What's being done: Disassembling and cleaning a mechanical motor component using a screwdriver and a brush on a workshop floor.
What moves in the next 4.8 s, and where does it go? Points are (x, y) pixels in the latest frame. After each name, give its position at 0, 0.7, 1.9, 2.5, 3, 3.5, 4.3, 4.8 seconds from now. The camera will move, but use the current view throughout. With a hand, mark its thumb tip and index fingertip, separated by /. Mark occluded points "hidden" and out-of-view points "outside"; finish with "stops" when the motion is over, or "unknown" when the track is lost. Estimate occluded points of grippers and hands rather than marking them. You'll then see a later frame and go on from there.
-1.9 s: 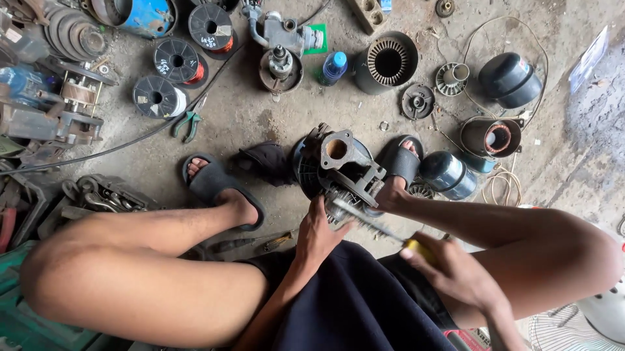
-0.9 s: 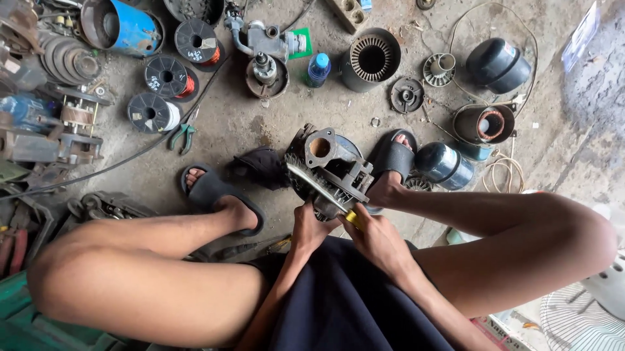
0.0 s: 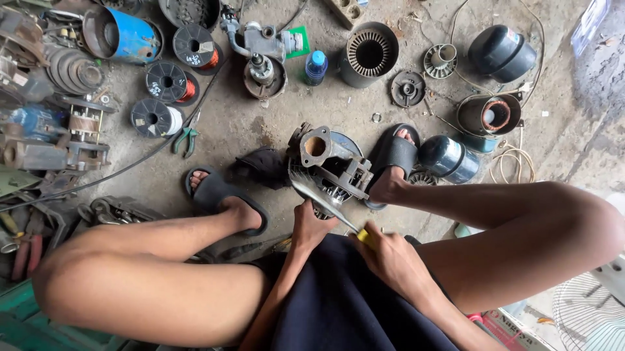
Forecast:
wire brush with yellow handle: (334, 212) (324, 192) (336, 194) (329, 187) (361, 215) (326, 194) (328, 214) (328, 200)
metal pump housing with motor rotor: (326, 175) (324, 174) (322, 164) (321, 161) (321, 166) (323, 172) stops
left hand: (334, 217)/(324, 211) (341, 213)/(326, 210) (339, 211)/(327, 213) (334, 213)/(330, 206) (332, 207)/(324, 202) (340, 211)/(325, 193) (343, 218)/(314, 199) (339, 217)/(331, 207)
right hand: (358, 245)/(367, 236) (344, 221)/(350, 212) (354, 221)/(363, 209) (340, 209)/(349, 204) (374, 239)/(385, 235) (342, 223)/(347, 212) (349, 240)/(355, 234) (342, 226)/(349, 223)

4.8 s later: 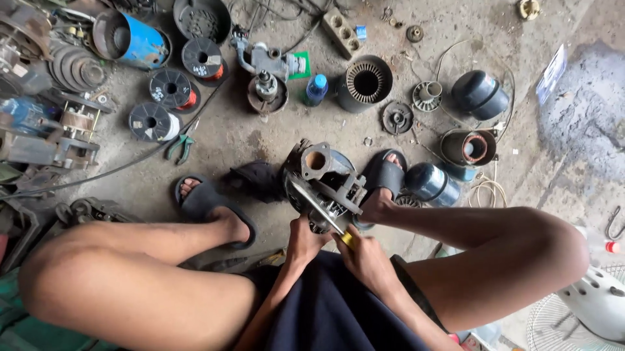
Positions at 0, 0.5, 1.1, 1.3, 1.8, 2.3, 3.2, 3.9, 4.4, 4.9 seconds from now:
wire brush with yellow handle: (326, 215) (311, 193) (345, 199) (390, 154) (425, 111) (425, 113) (343, 227) (465, 134) (465, 132) (448, 122)
left hand: (334, 233)/(327, 223) (331, 226)/(322, 231) (331, 229)/(320, 234) (333, 230)/(320, 231) (334, 228)/(320, 230) (335, 227)/(321, 231) (330, 233)/(310, 210) (340, 222)/(309, 204) stops
right hand: (339, 241)/(345, 238) (326, 221)/(333, 212) (348, 219)/(353, 241) (387, 183)/(374, 209) (492, 146)/(402, 178) (492, 150)/(403, 185) (353, 249)/(357, 265) (507, 190)/(415, 215) (499, 172)/(431, 164) (480, 174)/(418, 169)

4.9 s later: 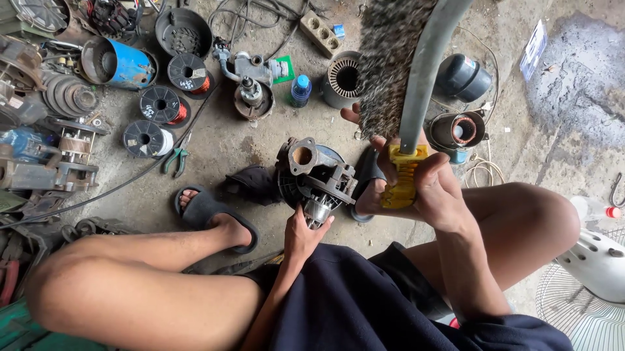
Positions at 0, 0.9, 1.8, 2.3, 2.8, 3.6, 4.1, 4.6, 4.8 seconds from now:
wire brush with yellow handle: (414, 107) (347, 187) (340, 227) (329, 204) (334, 218) (327, 226) (333, 226) (334, 220) (324, 208)
left hand: (333, 218)/(307, 204) (331, 219)/(305, 202) (333, 222)/(316, 210) (330, 222)/(316, 210) (329, 222)/(315, 214) (335, 229)/(316, 215) (333, 227)/(310, 205) (331, 223)/(317, 217) (329, 221)/(317, 219)
right hand: (447, 154)/(392, 156) (363, 219)/(367, 215) (356, 253)/(366, 255) (337, 225)/(347, 230) (348, 238)/(362, 247) (345, 246)/(359, 254) (347, 243)/(356, 254) (348, 241)/(360, 241) (335, 228)/(349, 223)

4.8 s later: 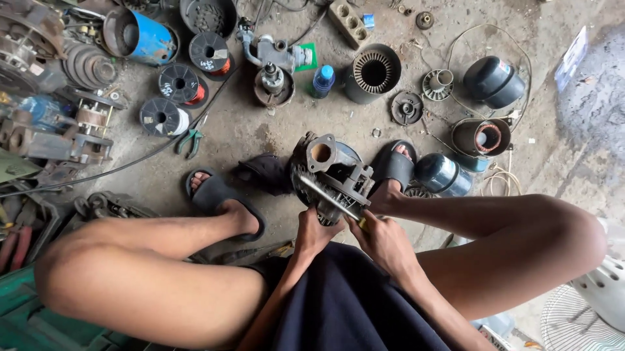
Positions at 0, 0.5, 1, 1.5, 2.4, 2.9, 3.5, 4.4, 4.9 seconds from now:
wire brush with yellow handle: (338, 204) (337, 206) (352, 224) (351, 224) (372, 205) (372, 206) (369, 210) stops
left hand: (342, 218)/(330, 215) (342, 224)/(321, 201) (344, 227)/(326, 200) (343, 224)/(325, 207) (326, 194)/(330, 214) (329, 192)/(333, 212) (348, 211)/(329, 206) (319, 193)/(326, 215) (318, 197)/(317, 205)
right hand: (348, 226)/(362, 222) (348, 226)/(361, 226) (367, 241)/(373, 242) (367, 245)/(374, 245) (386, 232)/(390, 236) (385, 229)/(389, 235) (383, 233)/(385, 236) stops

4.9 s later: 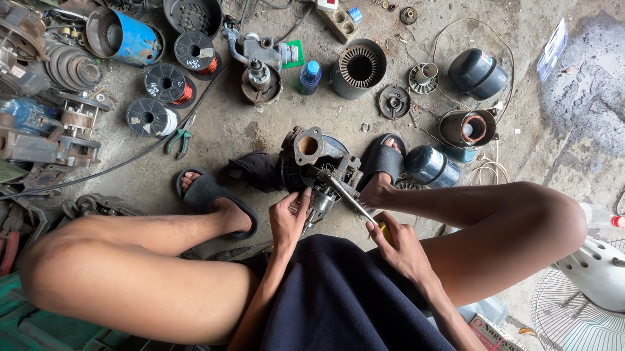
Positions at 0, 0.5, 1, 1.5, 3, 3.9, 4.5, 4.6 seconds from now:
wire brush with yellow handle: (357, 205) (356, 205) (355, 206) (354, 206) (331, 219) (322, 194) (328, 210) (323, 197)
left hand: (308, 192)/(308, 200) (303, 190)/(301, 199) (337, 211)/(307, 192) (328, 204)/(302, 194) (329, 216)/(315, 207) (331, 209)/(318, 207) (327, 217)/(311, 200) (330, 217)/(314, 205)
right hand: (369, 225)/(372, 229) (367, 225)/(371, 228) (367, 226)/(370, 229) (366, 226)/(369, 229) (344, 238)/(355, 251) (333, 217)/(343, 218) (344, 232)/(354, 239) (332, 215)/(344, 230)

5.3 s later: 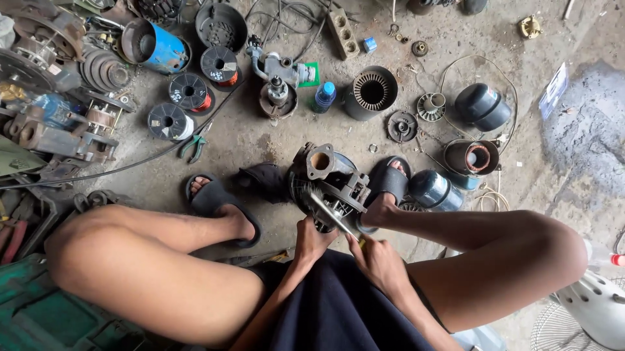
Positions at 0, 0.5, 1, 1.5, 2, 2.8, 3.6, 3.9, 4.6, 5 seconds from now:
wire brush with yellow handle: (335, 216) (329, 210) (322, 200) (325, 201) (336, 213) (320, 208) (322, 200) (341, 214) (337, 225) (323, 215)
left hand: (345, 229)/(324, 212) (337, 223)/(329, 225) (338, 221)/(329, 222) (340, 216)/(330, 226) (337, 228)/(324, 234) (331, 223)/(326, 234) (336, 226)/(329, 232) (340, 230)/(332, 232) stops
right hand: (350, 240)/(363, 255) (339, 231)/(348, 234) (333, 221)/(342, 226) (339, 220)/(351, 226) (351, 236)/(364, 241) (333, 227)/(342, 233) (333, 222)/(344, 226) (350, 235)/(363, 240) (354, 247)/(370, 255) (343, 237)/(361, 249)

